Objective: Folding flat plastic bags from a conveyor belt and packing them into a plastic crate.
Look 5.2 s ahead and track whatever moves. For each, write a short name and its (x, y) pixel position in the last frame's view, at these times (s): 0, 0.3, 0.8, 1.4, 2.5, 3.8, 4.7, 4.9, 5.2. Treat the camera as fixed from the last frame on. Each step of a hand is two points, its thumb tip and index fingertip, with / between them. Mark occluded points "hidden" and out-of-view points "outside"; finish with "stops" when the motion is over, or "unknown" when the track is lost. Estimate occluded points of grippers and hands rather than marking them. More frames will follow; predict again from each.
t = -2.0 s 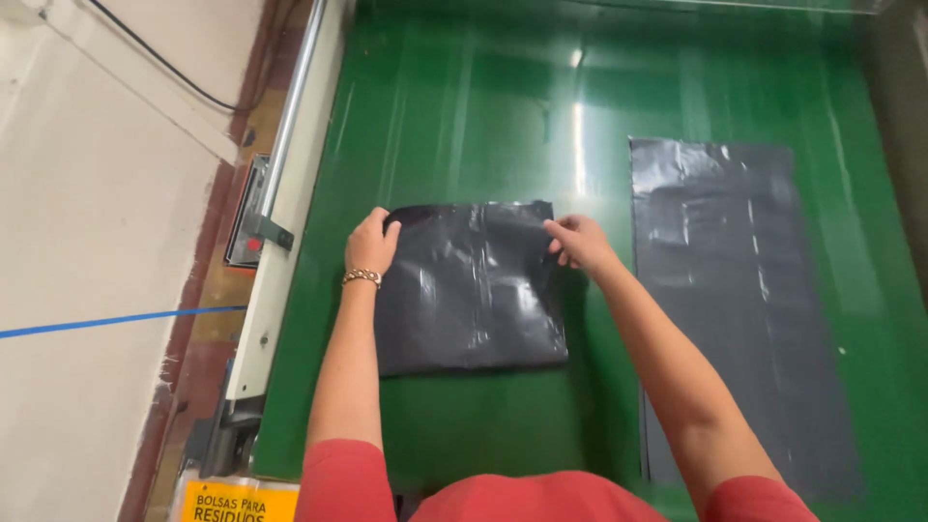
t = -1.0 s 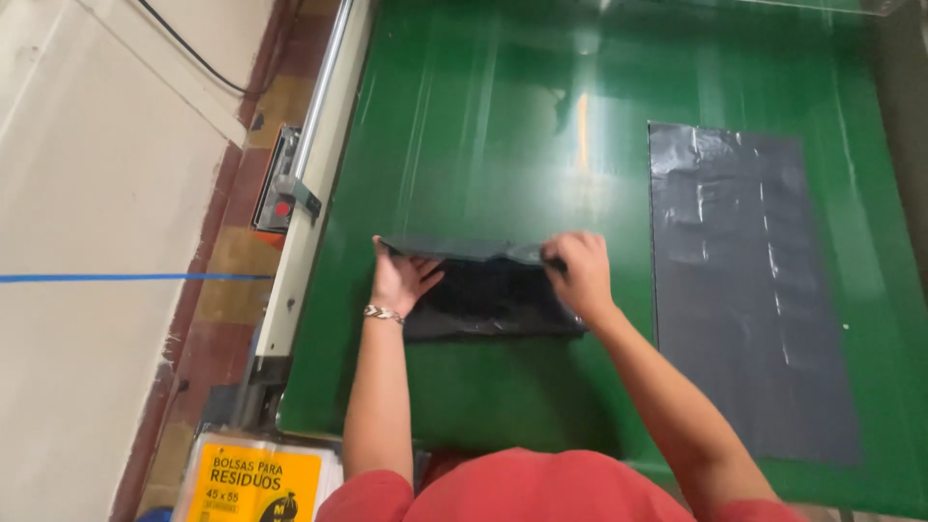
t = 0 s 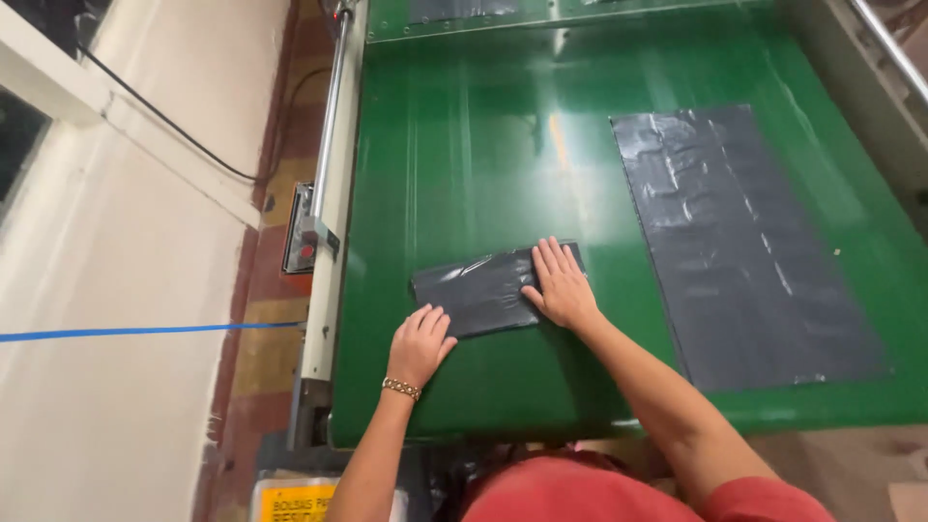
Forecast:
black plastic bag: (493, 291) (509, 309) (525, 298) (514, 304) stops
black plastic bag: (737, 246) (737, 246) (737, 246) (692, 241) (707, 286) (681, 272) (693, 280) (707, 294) (714, 296)
left hand: (460, 336)/(447, 321) (492, 379)/(478, 373) (495, 291)/(482, 295) (619, 316)/(612, 292) (688, 358)/(679, 351) (636, 208)/(671, 221) (672, 314)/(664, 317) (724, 332)/(708, 334) (707, 227)/(709, 267)
right hand: (519, 292)/(528, 250) (494, 375)/(480, 352) (541, 309)/(538, 309) (824, 338)/(883, 339) (916, 369)/(871, 333) (760, 199)/(761, 189) (718, 332)/(708, 288) (717, 338)/(711, 327) (757, 315)/(748, 309)

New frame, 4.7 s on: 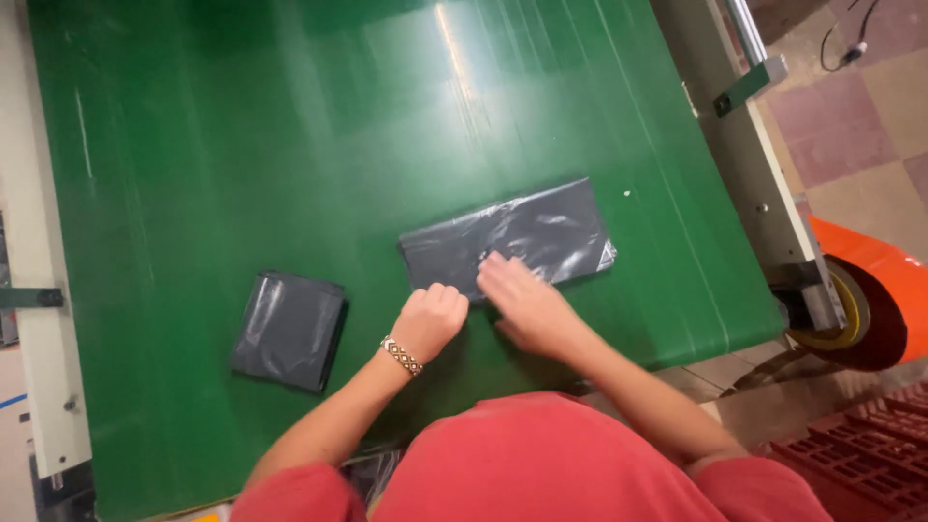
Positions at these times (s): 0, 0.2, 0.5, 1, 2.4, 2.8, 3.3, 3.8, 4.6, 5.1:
black plastic bag: (290, 331) (290, 331) (290, 331) (290, 331) (320, 329) (349, 429) outside outside outside (879, 433)
black plastic bag: (510, 239) (520, 256) (538, 245) (551, 242) (332, 314) (358, 409) outside outside outside (882, 432)
left hand: (462, 307)/(455, 311) (506, 325)/(497, 324) (492, 195)/(506, 236) (517, 223)/(493, 218) (305, 298)/(289, 283) (343, 422)/(335, 409) outside outside unknown
right hand: (508, 320)/(486, 279) (498, 334)/(493, 323) (556, 285)/(547, 279) (570, 263)/(574, 259) (342, 351)/(370, 306) (354, 448)/(375, 380) outside outside outside (921, 464)/(896, 465)

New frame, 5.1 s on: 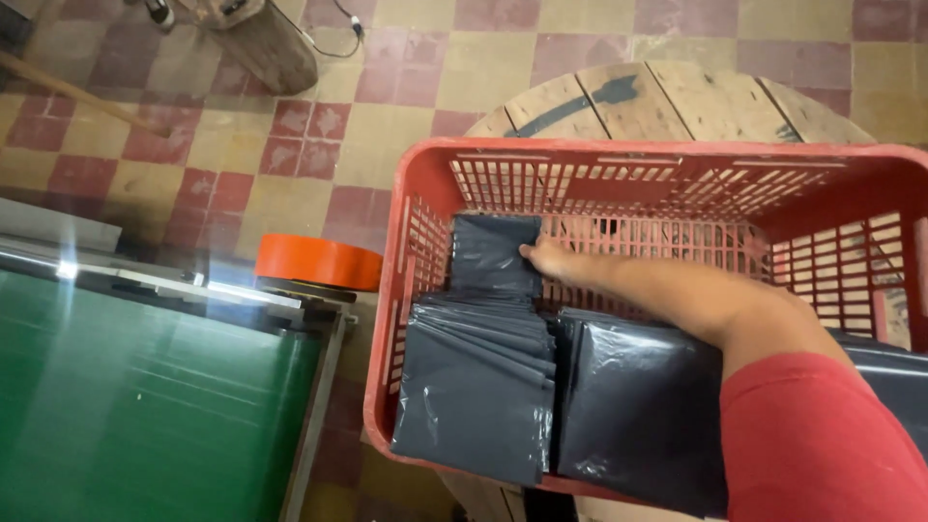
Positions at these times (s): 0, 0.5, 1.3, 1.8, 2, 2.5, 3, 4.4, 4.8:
black plastic bag: (493, 255) (480, 282) hidden hidden hidden hidden hidden hidden hidden
right hand: (517, 250)/(531, 255) (523, 255)/(530, 246) outside outside outside outside (202, 445)/(201, 412) (114, 445)/(126, 430) (114, 462)/(85, 430)

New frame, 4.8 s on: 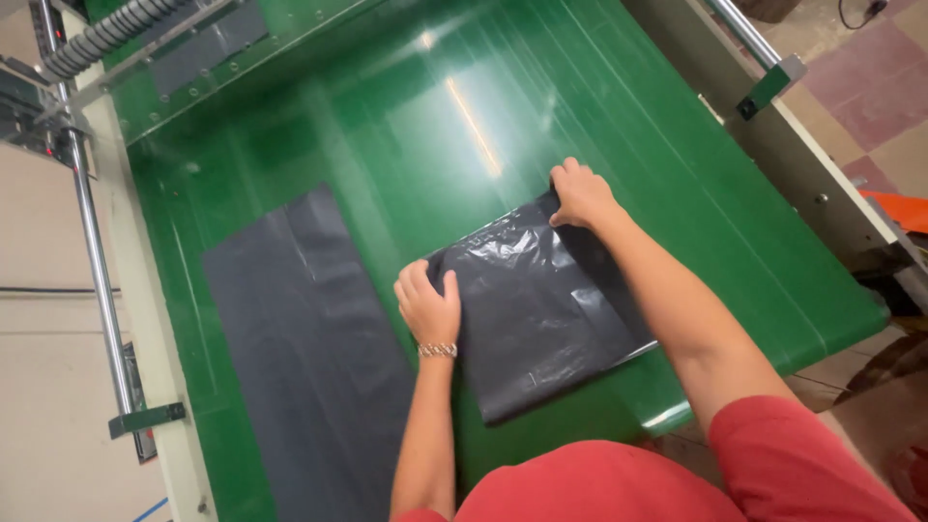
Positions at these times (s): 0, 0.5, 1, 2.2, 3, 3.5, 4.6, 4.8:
black plastic bag: (539, 307) (541, 345) (549, 351) (570, 336) stops
black plastic bag: (312, 362) (312, 362) (312, 362) (312, 362) (312, 362) (311, 371) (387, 336) (393, 339)
left hand: (449, 275)/(431, 268) (419, 324)/(468, 311) (474, 362)/(450, 338) (513, 311)/(532, 342) (450, 493)/(415, 445) (401, 475)/(396, 471) (278, 320)/(274, 315) (288, 315)/(279, 310)
right hand: (552, 226)/(558, 183) (600, 293)/(595, 287) (605, 368)/(610, 344) (588, 373)/(596, 388) (472, 458)/(464, 429) (422, 463)/(383, 437) (410, 287)/(417, 278) (403, 281)/(411, 247)

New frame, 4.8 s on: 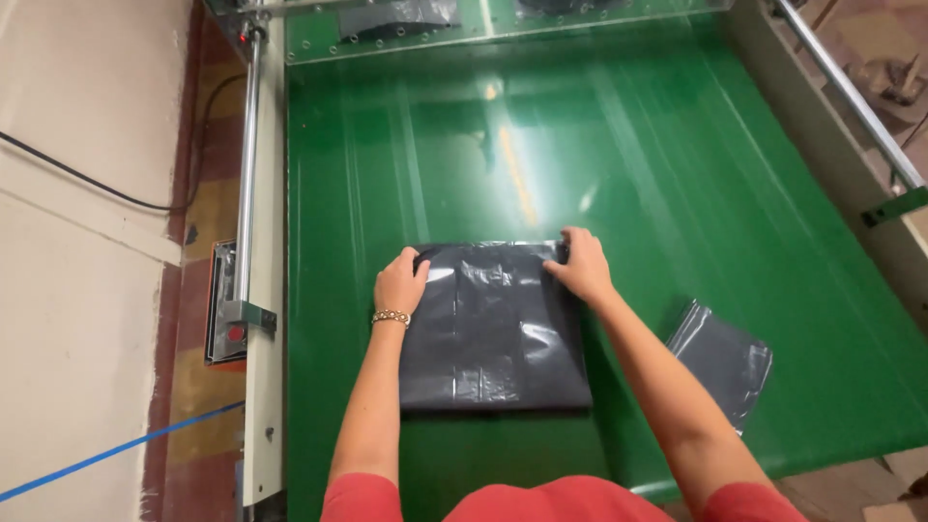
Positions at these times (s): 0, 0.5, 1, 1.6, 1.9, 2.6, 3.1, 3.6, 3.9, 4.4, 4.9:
black plastic bag: (721, 362) (721, 362) (721, 362) (721, 362) (721, 362) (721, 362) (712, 362) (684, 362) (712, 383) outside outside
black plastic bag: (493, 325) (490, 321) (484, 365) (512, 402) (518, 380) (573, 401) (725, 360) (699, 361) (731, 384) outside outside
left hand: (427, 263)/(416, 257) (431, 289)/(462, 298) (405, 351)/(383, 335) (488, 475)/(475, 470) (471, 351)/(483, 380) (563, 389)/(548, 387) (697, 331)/(673, 328) (688, 339)/(663, 318) (702, 368)/(702, 352) outside outside
right hand: (546, 267)/(562, 239) (530, 270)/(529, 250) (560, 396)/(557, 391) (496, 476)/(477, 457) (542, 425)/(532, 420) (595, 419)/(602, 398) (760, 376)/(820, 353) (727, 376)/(770, 348) (732, 394)/(802, 357) outside outside

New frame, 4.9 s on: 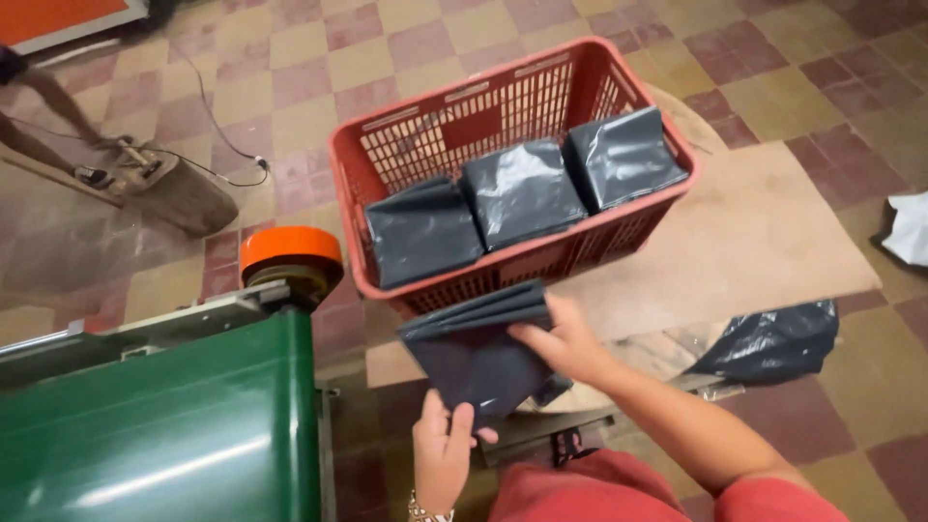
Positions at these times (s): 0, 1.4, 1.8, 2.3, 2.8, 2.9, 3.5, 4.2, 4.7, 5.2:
black plastic bag: (478, 348) (422, 223) (419, 225) hidden hidden hidden hidden hidden hidden hidden
black plastic bag: (478, 352) (420, 207) (417, 208) (411, 193) (411, 193) (411, 193) hidden hidden hidden hidden
left hand: (463, 406)/(461, 397) (456, 232)/(422, 225) (455, 236)/(420, 228) (453, 230)/(420, 221) (457, 243)/(420, 218) (460, 252)/(421, 224) outside outside outside outside
right hand: (513, 325)/(509, 314) (435, 202)/(436, 201) (433, 209)/(437, 213) (443, 196)/(453, 184) (424, 153)/(435, 153) (436, 176)/(448, 172) outside outside outside outside

